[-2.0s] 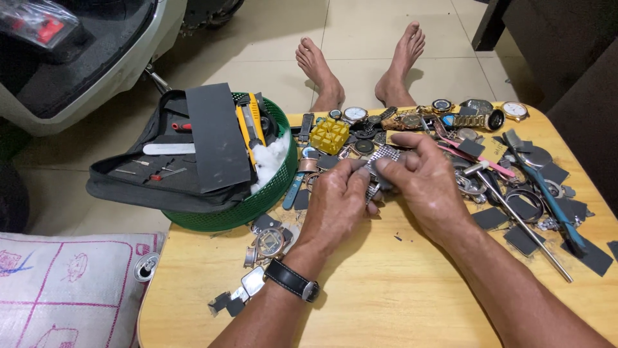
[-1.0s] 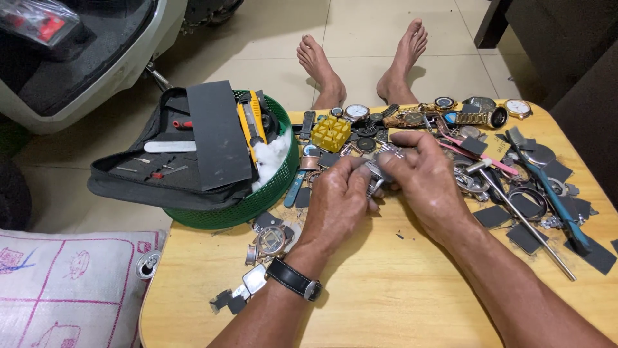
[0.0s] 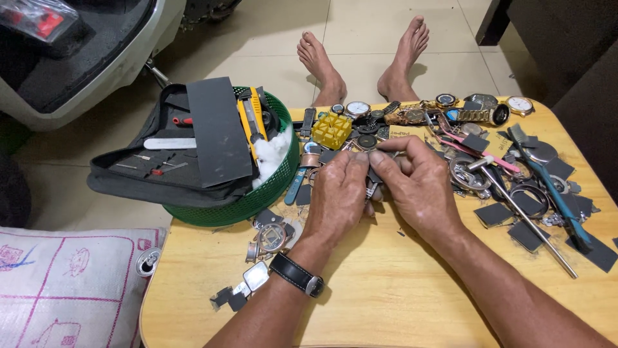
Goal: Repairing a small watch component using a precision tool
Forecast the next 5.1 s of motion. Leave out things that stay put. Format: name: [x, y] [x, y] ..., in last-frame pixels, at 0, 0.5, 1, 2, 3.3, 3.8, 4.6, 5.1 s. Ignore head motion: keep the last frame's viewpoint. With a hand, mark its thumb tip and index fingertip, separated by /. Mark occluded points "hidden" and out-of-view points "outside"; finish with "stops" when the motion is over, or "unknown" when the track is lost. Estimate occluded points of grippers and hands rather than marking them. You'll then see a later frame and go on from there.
right hand: [375, 157]/[381, 147] [380, 157]/[382, 149] [383, 155]/[383, 148] [381, 152]/[384, 144] [388, 149]/[388, 142] [386, 149]/[388, 144] [387, 155]/[387, 150] [388, 154]/[389, 151]

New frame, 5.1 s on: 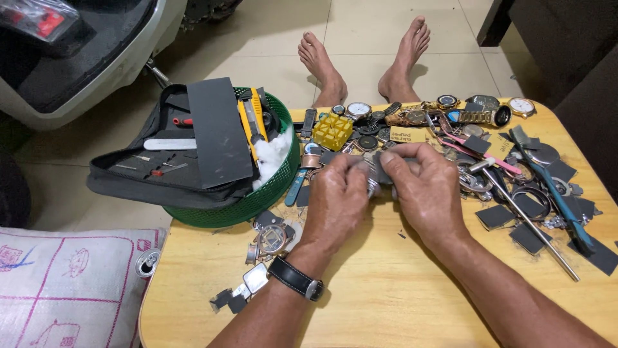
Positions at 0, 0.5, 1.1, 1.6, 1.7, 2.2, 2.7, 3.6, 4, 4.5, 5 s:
silver metal-link watch: [372, 176] [371, 175] [385, 187] [381, 179] [382, 181] [373, 177] [374, 179] [376, 188] [375, 183] [374, 165] [366, 165]
left hand: [362, 171]/[374, 170] [361, 166]/[376, 167] [368, 177]/[383, 166] [369, 173]/[384, 174] [367, 174]/[382, 171] [367, 177]/[382, 177] [366, 175]/[383, 175] [371, 177]/[382, 167] [372, 179]/[387, 174] [371, 172]/[377, 169] [355, 159]/[370, 163]
right hand: [390, 156]/[391, 153] [382, 156]/[384, 151] [390, 150]/[393, 145] [390, 150]/[391, 149] [388, 151]/[389, 149] [383, 162]/[385, 158] [386, 161]/[388, 156] [391, 151]/[390, 150] [384, 158]/[391, 146] [397, 155]/[402, 139] [376, 164]/[380, 152]

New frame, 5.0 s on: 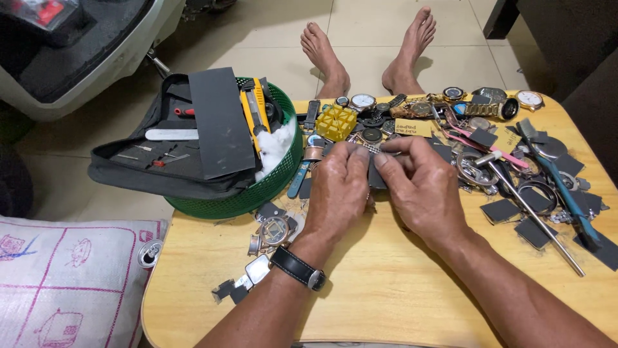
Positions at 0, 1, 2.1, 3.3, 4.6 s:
silver metal-link watch: [370, 160] [380, 183] [374, 190] [375, 193] [380, 185]
left hand: [359, 154]/[373, 158] [365, 149]/[376, 174] [360, 150]/[372, 163] [357, 147]/[371, 169] [362, 151]/[374, 164]
right hand: [380, 159]/[383, 148] [390, 150]/[389, 144] [385, 156]/[387, 148] [384, 160]/[387, 152] [391, 149]/[395, 141]

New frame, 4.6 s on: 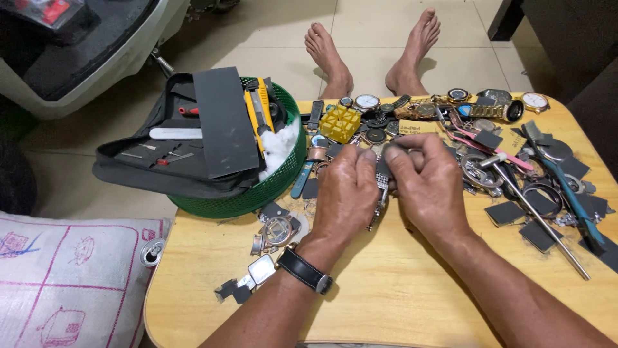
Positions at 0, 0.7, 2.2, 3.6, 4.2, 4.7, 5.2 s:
silver metal-link watch: [381, 186] [382, 187] [378, 189] [387, 173] [394, 173] [392, 179] [393, 181]
small dark gray sandpaper piece: [384, 163] [383, 164] [381, 173] [400, 162] [401, 156] [392, 162] [403, 152]
left hand: [363, 152]/[375, 164] [364, 152]/[377, 166] [361, 151]/[372, 162] [395, 187]/[393, 175] [393, 185]/[396, 171] [381, 183]/[395, 173] [380, 181]/[396, 172]
right hand: [392, 149]/[397, 141] [389, 154]/[391, 144] [380, 165]/[385, 146] [408, 143]/[409, 137] [404, 139]/[409, 130] [399, 147]/[410, 134] [395, 151]/[409, 132]

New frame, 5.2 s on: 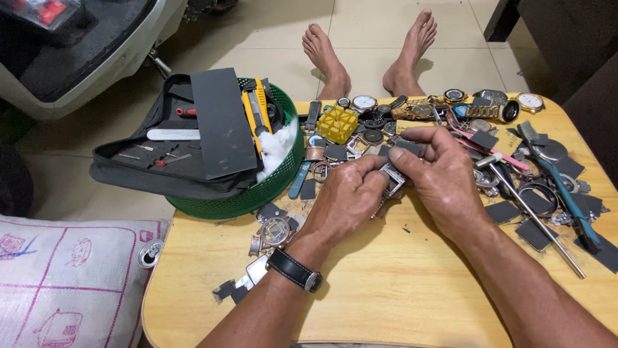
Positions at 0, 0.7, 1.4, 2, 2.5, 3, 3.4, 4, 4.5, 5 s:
silver metal-link watch: [392, 179] [377, 172] [378, 174] [372, 175] [376, 173] [370, 173] [369, 172] [374, 167] [376, 161] [377, 161]
small dark gray sandpaper piece: [402, 151] [393, 165] [395, 165] [387, 168] [393, 165] [383, 166] [382, 167] [391, 157] [389, 170] [387, 171]
left hand: [379, 179]/[395, 170] [389, 182]/[394, 176] [389, 186]/[396, 176] [383, 180]/[396, 169] [383, 179]/[396, 169] [381, 178]/[394, 167] [383, 171]/[394, 163] [379, 172]/[387, 161] [375, 167]/[387, 160] [374, 159]/[384, 155]
right hand: [394, 149]/[408, 131] [388, 151]/[394, 135] [396, 149]/[403, 139] [393, 150]/[393, 146] [402, 147]/[401, 144] [392, 152]/[397, 142] [393, 155]/[401, 149] [409, 145]/[406, 136] [389, 156]/[394, 145] [393, 149]/[397, 146]

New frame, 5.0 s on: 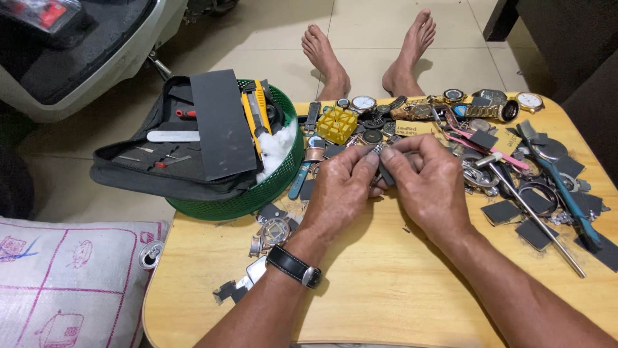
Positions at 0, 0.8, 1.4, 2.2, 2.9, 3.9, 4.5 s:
silver metal-link watch: [376, 160] [386, 172] [380, 170] [378, 174] [384, 173] [389, 184] [384, 185]
small dark gray sandpaper piece: [385, 171] [391, 159] [392, 161] [384, 167] [391, 160] [387, 158] [385, 160]
left hand: [373, 159]/[383, 155] [380, 166]/[392, 164] [370, 161]/[383, 160] [374, 175]/[389, 173] [380, 175]/[392, 170] [379, 178]/[388, 175] [380, 177]/[386, 180]
right hand: [391, 148]/[396, 146] [400, 141]/[403, 139] [396, 149]/[399, 143] [393, 149]/[395, 149] [399, 143]/[401, 145] [399, 149]/[406, 141] [379, 160]/[384, 148]

